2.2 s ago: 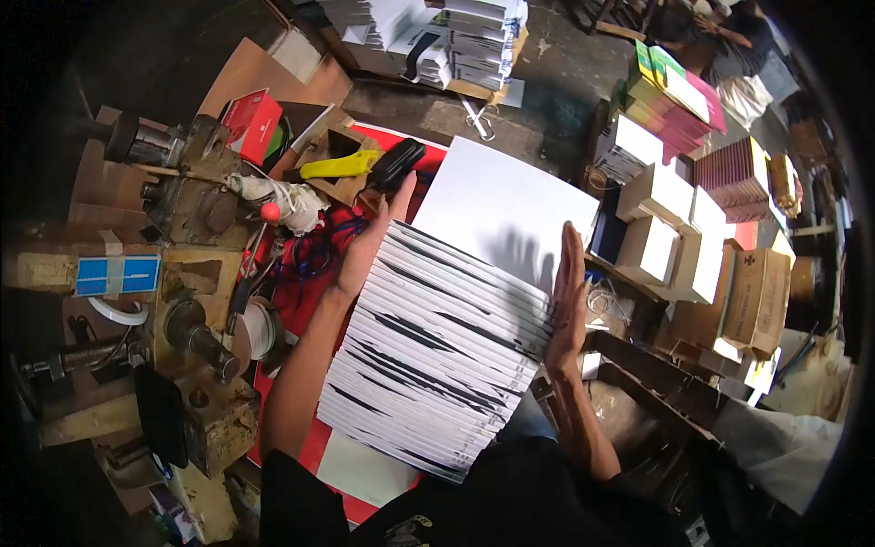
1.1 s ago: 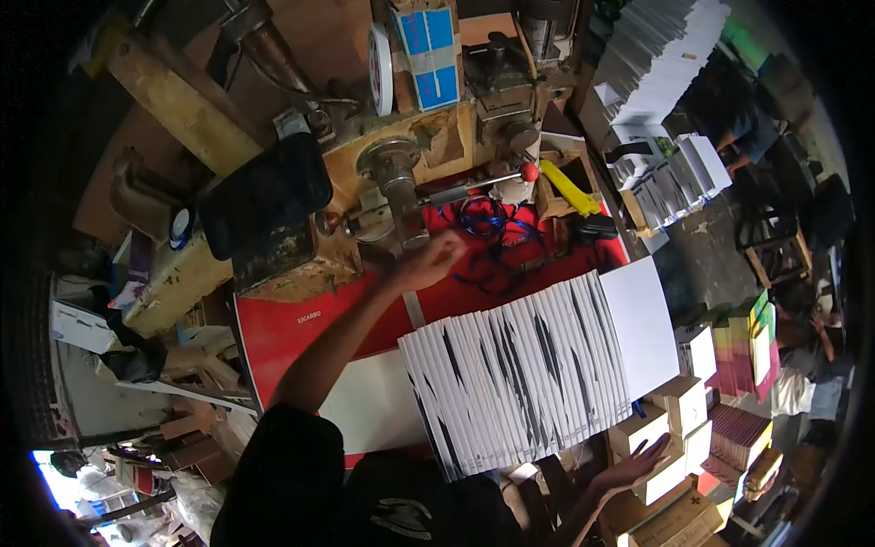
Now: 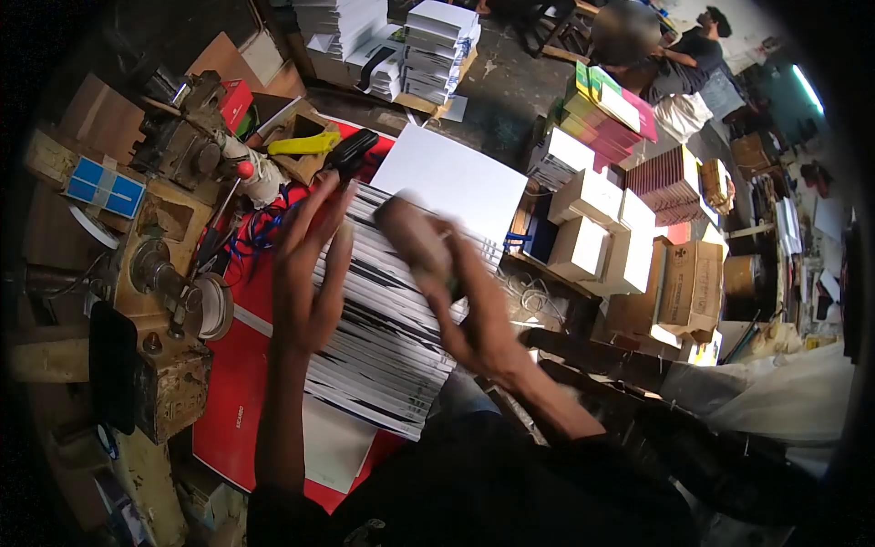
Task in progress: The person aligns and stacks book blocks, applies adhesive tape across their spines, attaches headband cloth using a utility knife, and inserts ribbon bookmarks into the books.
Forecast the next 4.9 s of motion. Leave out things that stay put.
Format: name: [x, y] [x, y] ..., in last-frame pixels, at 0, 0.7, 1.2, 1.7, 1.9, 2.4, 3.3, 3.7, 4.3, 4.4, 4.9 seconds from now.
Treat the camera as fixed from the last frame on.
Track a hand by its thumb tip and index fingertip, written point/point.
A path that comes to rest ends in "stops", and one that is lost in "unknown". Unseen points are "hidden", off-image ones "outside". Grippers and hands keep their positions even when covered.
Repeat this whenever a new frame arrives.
brown wooden block: [412, 238] [543, 278] [506, 281] [503, 318] [490, 325] [472, 354] [464, 392] [460, 383] [445, 410] [445, 409] [441, 416]
left hand: [349, 240]/[353, 194] [358, 210]/[358, 172] [343, 204]/[350, 177] [298, 219]/[323, 206] [298, 221]/[321, 210] [283, 252]/[310, 242] unknown
right hand: [417, 295]/[447, 220] [555, 279]/[537, 269] [519, 282]/[513, 265] [504, 324]/[498, 307] [501, 330]/[493, 313] [473, 360]/[467, 342] [469, 398]/[473, 376] [465, 392]/[465, 370] [442, 419]/[443, 400] [443, 418]/[443, 399] [437, 428]/[439, 408]

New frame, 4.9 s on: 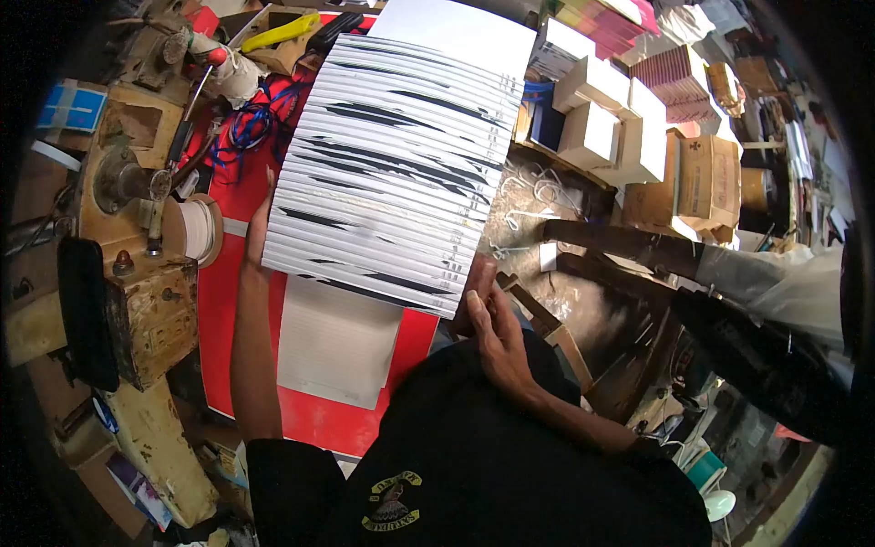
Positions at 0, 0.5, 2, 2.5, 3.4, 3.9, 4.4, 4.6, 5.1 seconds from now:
brown wooden block: [477, 287] [519, 271] [548, 127] [529, 114] [227, 344] [219, 329] [224, 324] stops
large thin white tape roll: [56, 156] [56, 156] [56, 156] [56, 156] [56, 156] [56, 156] hidden hidden outside
left hand: [266, 179]/[311, 178] [308, 188]/[287, 130] [297, 70]/[334, 43] [299, 72]/[344, 35] [243, 330]/[212, 329] [238, 323]/[210, 318] [235, 400]/[219, 416] [253, 375]/[237, 384] [264, 182]/[250, 169]
right hand: [475, 300]/[472, 280] [515, 287]/[530, 253] [553, 124]/[544, 131] [539, 106]/[523, 114] [357, 307]/[329, 262] [226, 289]/[202, 262] unknown

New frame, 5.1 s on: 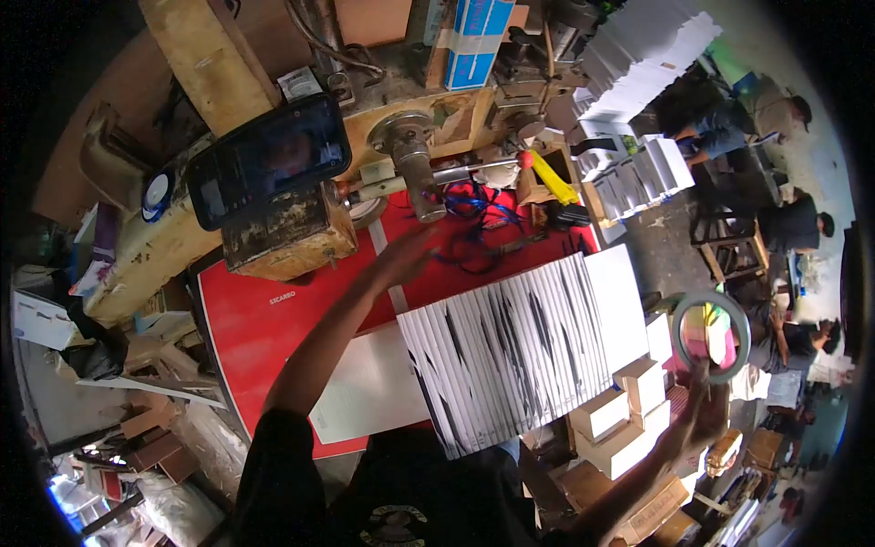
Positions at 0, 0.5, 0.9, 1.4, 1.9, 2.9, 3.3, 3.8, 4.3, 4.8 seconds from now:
large thin white tape roll: [710, 336] [678, 332] [644, 310] [485, 361] [450, 363] [439, 150] [434, 168] stops
smaller white tape roll: hidden hidden hidden hidden hidden hidden [200, 343] [342, 409] [390, 431] [402, 434]
cardboard spool of white headband cloth: [365, 208] [365, 208] [368, 221] [371, 238] [391, 236] stops
left hand: [435, 249]/[437, 228] [443, 252]/[444, 232] [370, 209]/[347, 204] [378, 230]/[379, 233] [331, 293]/[319, 287] [270, 210]/[262, 202] [204, 341]/[212, 338] [266, 392]/[319, 356] [317, 383]/[405, 334] [338, 373]/[430, 350]
right hand: [705, 367]/[703, 359] [677, 364]/[672, 358] [647, 354]/[643, 344] [506, 417]/[527, 395] [474, 419]/[500, 382] [481, 168]/[480, 164] [489, 192]/[498, 177] [403, 428]/[405, 418] [436, 446]/[445, 430] [444, 459]/[462, 445]

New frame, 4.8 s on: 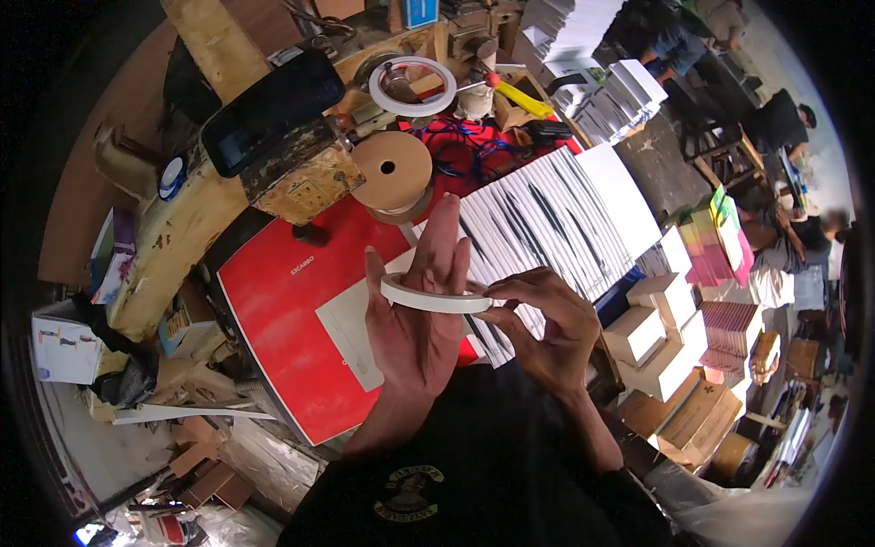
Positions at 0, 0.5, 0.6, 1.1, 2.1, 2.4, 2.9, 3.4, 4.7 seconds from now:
smaller white tape roll: [435, 294] [454, 306] [455, 314] [440, 352] [586, 374] [609, 342] [594, 310] [596, 311] [586, 319]
left hand: [363, 250]/[442, 204] [474, 309]/[505, 243] [474, 310]/[516, 250] [503, 379]/[532, 326] [616, 377]/[645, 360] [640, 318]/[639, 291] [617, 277]/[613, 278] [617, 277]/[614, 278] [607, 280]/[605, 282]
right hand: [483, 318]/[496, 287] [509, 321]/[518, 301] [509, 331]/[517, 308] [503, 336]/[488, 318] [618, 355]/[608, 347] [639, 296]/[634, 291] [639, 258]/[634, 257] [641, 254]/[635, 251] [635, 267]/[638, 260]

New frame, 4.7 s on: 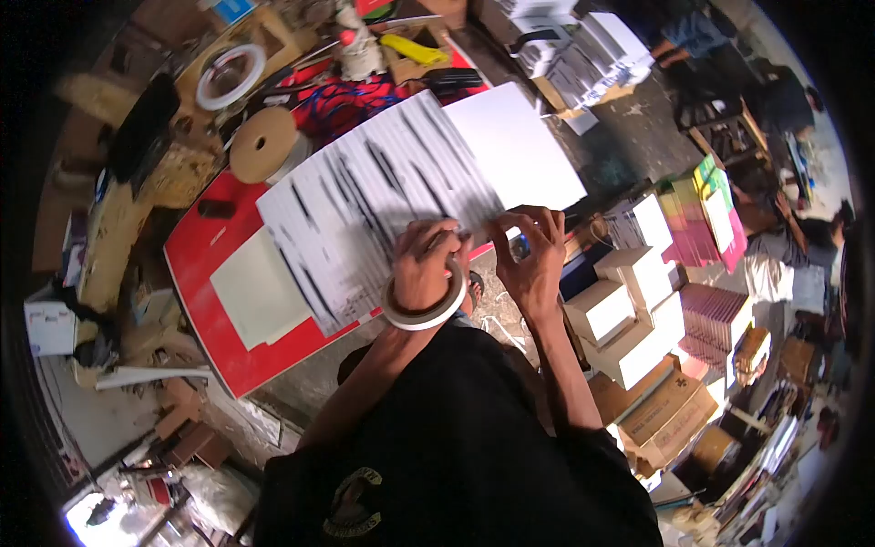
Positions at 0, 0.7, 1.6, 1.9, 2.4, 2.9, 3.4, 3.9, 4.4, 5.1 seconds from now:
smaller white tape roll: [422, 293] [274, 370] [280, 361] [282, 361] [288, 358] [282, 347] [277, 343] [274, 338] [277, 348] [258, 352]
yellow utility knife: [414, 49] [414, 49] [414, 49] [414, 49] [414, 49] [414, 49] [409, 49] [474, 36] [344, 332] [357, 400]
left hand: [462, 245]/[451, 248] [313, 332]/[300, 338] [317, 324]/[309, 334] [317, 325]/[309, 333] [321, 325]/[313, 332] [318, 329]/[315, 331] [315, 332]/[315, 338] [308, 338]/[311, 334] [312, 338]/[312, 332] [290, 334]/[288, 331]
right hand: [507, 230]/[505, 219] [485, 233]/[486, 224] [485, 232]/[486, 223] [484, 233]/[487, 224] [363, 318]/[349, 310] [331, 321]/[330, 307] [385, 75]/[385, 58] [432, 35]/[434, 35] [320, 354]/[319, 310] [351, 422]/[366, 403]

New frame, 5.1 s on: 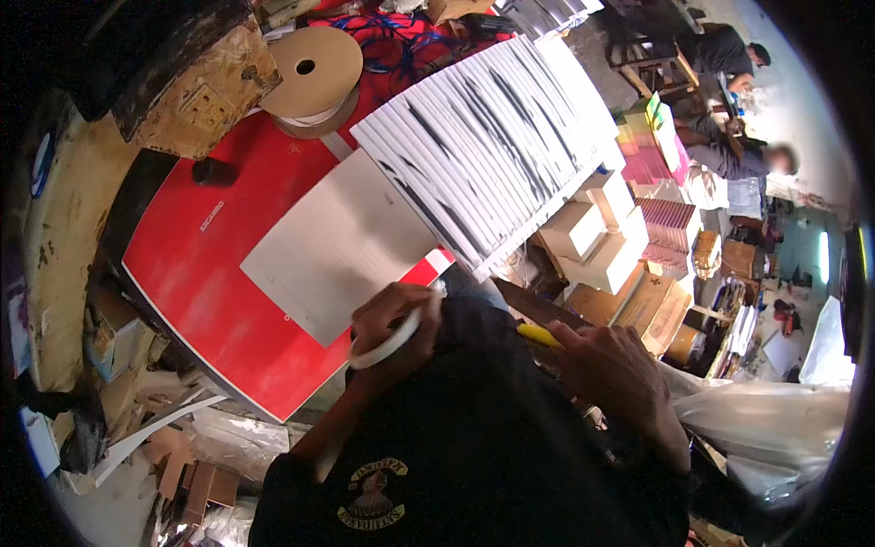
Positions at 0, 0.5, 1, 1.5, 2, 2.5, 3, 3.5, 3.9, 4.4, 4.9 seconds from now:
smaller white tape roll: [386, 338] [359, 234] [351, 266] [471, 133] [450, 78] [448, 83] [450, 73] [448, 84] [448, 85] [453, 96] [287, 172]
yellow utility knife: [541, 336] [560, 151] [542, 144] [523, 138] stops
left hand: [433, 296]/[427, 293] [383, 205]/[366, 194] [378, 229]/[369, 215] [518, 104]/[506, 66] [478, 62]/[468, 56] [466, 65]/[454, 66] [466, 60]/[455, 61] [467, 69]/[455, 63] [465, 69]/[454, 60] [464, 67]/[460, 59] [359, 125]/[336, 127]
right hand: [564, 355]/[562, 333] [541, 159]/[537, 131] [367, 266]/[351, 229] [527, 83]/[523, 84] [541, 29]/[537, 31] [538, 43]/[528, 33] [532, 40]/[527, 33] [527, 39]/[530, 34] [523, 37]/[530, 33] [508, 48]/[505, 36] [480, 57]/[475, 41]

